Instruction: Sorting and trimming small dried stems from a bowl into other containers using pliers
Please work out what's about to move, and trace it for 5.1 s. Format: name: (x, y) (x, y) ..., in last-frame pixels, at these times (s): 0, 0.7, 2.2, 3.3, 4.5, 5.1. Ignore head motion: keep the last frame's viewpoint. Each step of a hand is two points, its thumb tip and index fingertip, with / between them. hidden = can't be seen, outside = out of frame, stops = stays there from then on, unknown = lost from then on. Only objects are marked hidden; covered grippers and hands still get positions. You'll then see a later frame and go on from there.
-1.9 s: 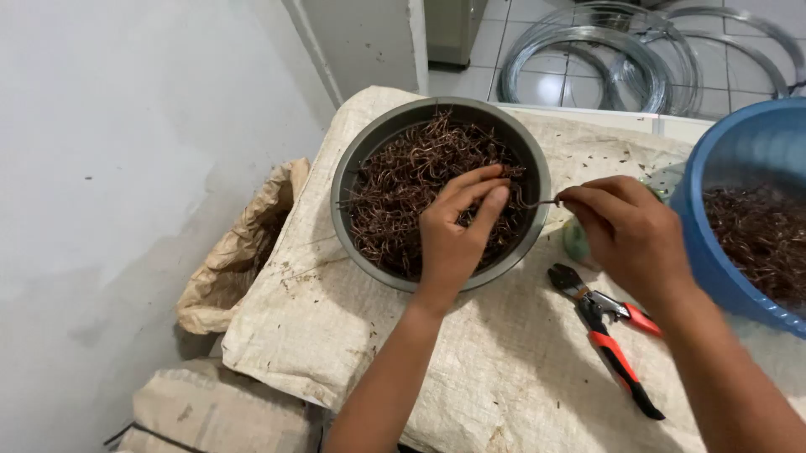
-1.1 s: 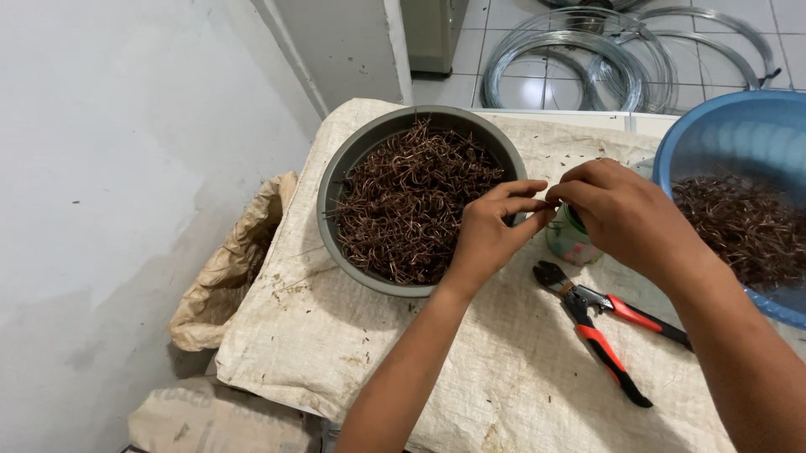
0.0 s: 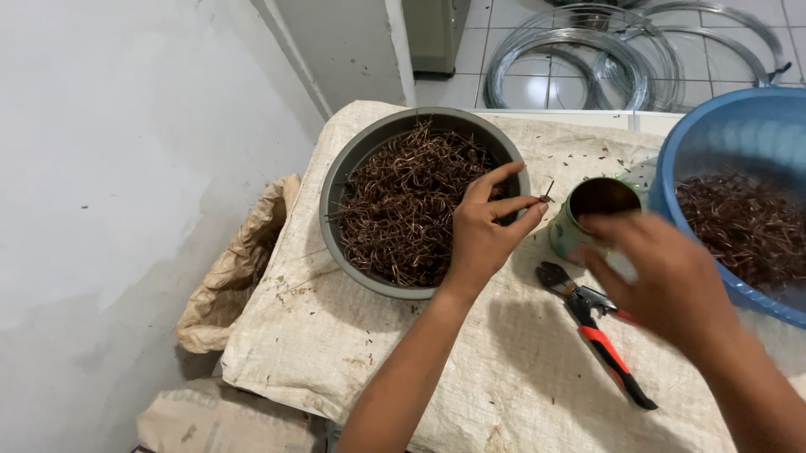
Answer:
red and black cutting pliers: (596, 316) (623, 330) (608, 293) (588, 298) (574, 280) (584, 335)
small curved brown stem: (545, 198) (539, 196) (582, 225) (595, 213) (596, 201) (553, 177)
left hand: (544, 207)/(541, 197) (539, 199)/(533, 190) (577, 231)/(575, 216) (591, 217)/(589, 215) (593, 204)/(584, 207) (552, 181)/(553, 170)
right hand: (579, 259)/(585, 227) (637, 368)/(614, 323) (598, 327)/(603, 275) (572, 337)/(572, 318) (554, 312)/(560, 297) (572, 339)/(568, 299)

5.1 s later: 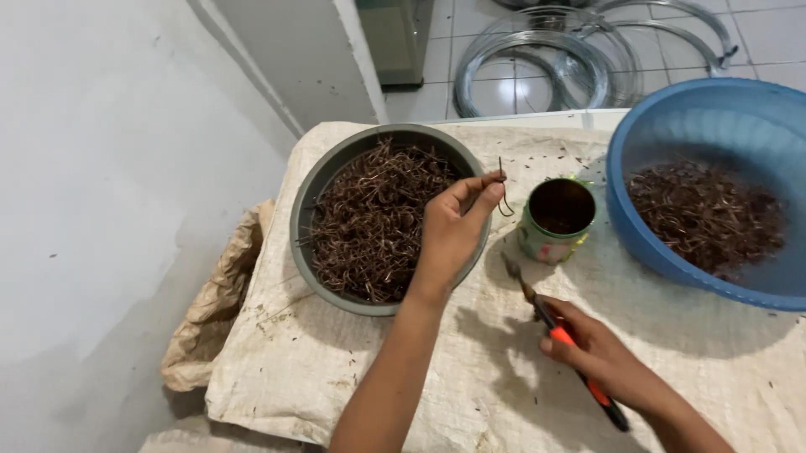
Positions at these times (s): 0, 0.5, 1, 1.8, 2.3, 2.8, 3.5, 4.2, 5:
small curved brown stem: (502, 184) (524, 194) (654, 213) hidden hidden hidden hidden hidden hidden
small thin brown stem: hidden hidden hidden hidden hidden hidden hidden (370, 224) (407, 220)
left hand: (501, 188)/(503, 177) (521, 204)/(517, 196) (642, 217)/(642, 207) (725, 196)/(723, 167) (738, 188)/(730, 178) (608, 219)/(604, 201) (379, 241)/(367, 228) (365, 233)/(360, 224) (386, 238)/(386, 233)
right hand: (542, 337)/(539, 298) (576, 311)/(567, 294) (678, 218)/(683, 200) (791, 206)/outside (777, 215)/(802, 194) unknown

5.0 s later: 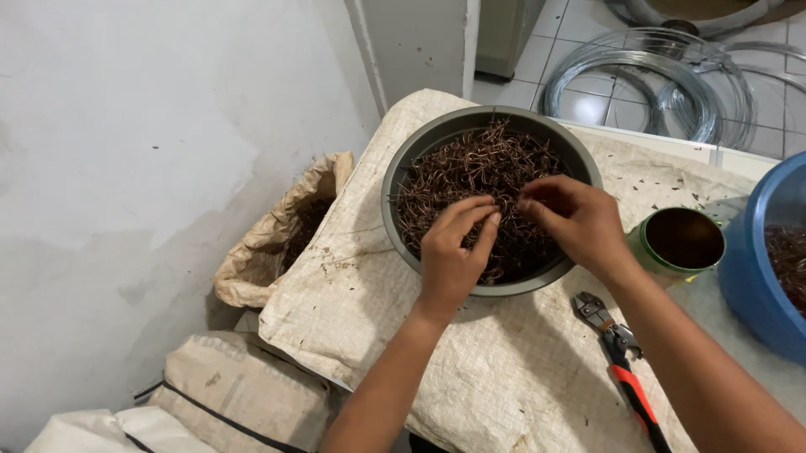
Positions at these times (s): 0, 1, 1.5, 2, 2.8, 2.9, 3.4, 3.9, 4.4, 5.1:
red and black cutting pliers: (626, 356) (626, 356) (626, 356) (644, 363) (642, 332) (640, 329) (638, 324) (638, 324) (631, 319) (624, 306)
small thin brown stem: (514, 204) (564, 200) (612, 210) (657, 222) (670, 237) (669, 236) (654, 243) (653, 245) (668, 233) (665, 226)
left hand: (498, 215)/(498, 210) (562, 200)/(555, 188) (600, 216)/(601, 207) (651, 229)/(651, 221) (661, 243)/(660, 232) (659, 243)/(657, 231) (651, 246)/(648, 239) (647, 247)/(647, 241) (659, 237)/(656, 237) (658, 228)/(654, 230)
right hand: (519, 207)/(520, 188) (578, 209)/(573, 197) (613, 348)/(628, 321) (655, 420)/(681, 364) (629, 363)/(632, 324) (627, 362)/(630, 322) (631, 362)/(637, 312) (625, 363)/(634, 320) (615, 360)/(612, 336) (601, 339)/(614, 331)

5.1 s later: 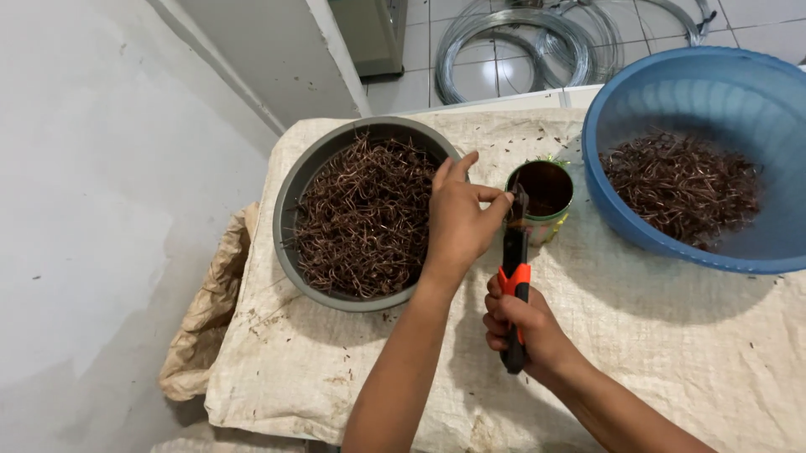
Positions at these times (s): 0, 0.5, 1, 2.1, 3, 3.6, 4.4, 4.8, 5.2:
red and black cutting pliers: (514, 272) (553, 299) (559, 303) stops
small thin brown stem: (515, 191) (496, 189) (497, 187) hidden hidden hidden hidden hidden hidden
small thin brown stem: hidden hidden hidden hidden hidden hidden hidden (438, 205) (474, 200)
left hand: (508, 196)/(510, 197) (489, 194)/(493, 194) (492, 195)/(494, 193) (749, 178)/(737, 185) (731, 191)/(713, 177) (493, 213)/(490, 201) (401, 245)/(400, 242) (404, 238)/(403, 233) (469, 214)/(463, 206)
right hand: (495, 314)/(505, 301) (544, 326)/(531, 279) (549, 330)/(566, 275) (761, 214)/(778, 205) (780, 212)/(792, 199) (542, 195)/(549, 194) (427, 219)/(437, 203) (445, 201)/(450, 192) (480, 213)/(480, 210)

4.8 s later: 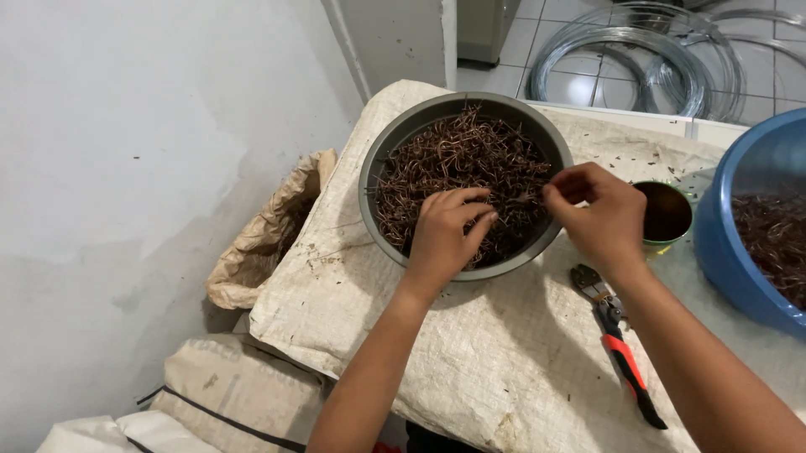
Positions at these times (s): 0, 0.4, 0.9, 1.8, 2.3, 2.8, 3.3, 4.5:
red and black cutting pliers: (615, 328) (615, 328) (615, 328) (615, 328) (615, 328) (646, 350) (653, 327) (625, 313)
small thin brown stem: (538, 195) (587, 198) (595, 207) (605, 217) (608, 203) (620, 209) (644, 219) (623, 228)
left hand: (495, 217)/(495, 212) (586, 209)/(582, 199) (591, 206)/(596, 204) (610, 228)/(607, 214) (604, 212)/(601, 202) (617, 215)/(614, 208) (636, 230)/(632, 219) (619, 233)/(625, 226)
right hand: (546, 193)/(554, 185) (582, 215)/(581, 212) (589, 233)/(575, 227) (593, 241)/(590, 231) (611, 338)/(633, 299) (660, 398)/(663, 359) (638, 357)/(658, 303) (619, 347)/(618, 289)

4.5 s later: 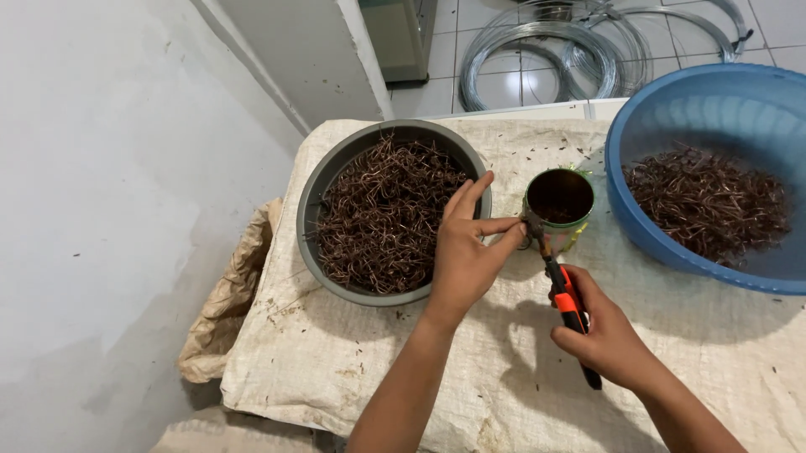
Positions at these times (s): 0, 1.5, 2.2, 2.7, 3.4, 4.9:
red and black cutting pliers: (563, 293) (546, 280) (533, 272) (576, 316) (567, 313) (567, 313)
small thin brown stem: (524, 220) (550, 196) (543, 190) (510, 182) (554, 188) hidden
left hand: (521, 226)/(526, 218) (540, 201)/(540, 198) (533, 195)/(536, 196) (506, 189)/(507, 189) (541, 192)/(537, 189) (706, 161)/(693, 145)
right hand: (558, 329)/(550, 273) (526, 312)/(527, 299) (515, 300)/(515, 285) (558, 331)/(564, 281) (598, 275)/(610, 248) (758, 167)/(784, 135)

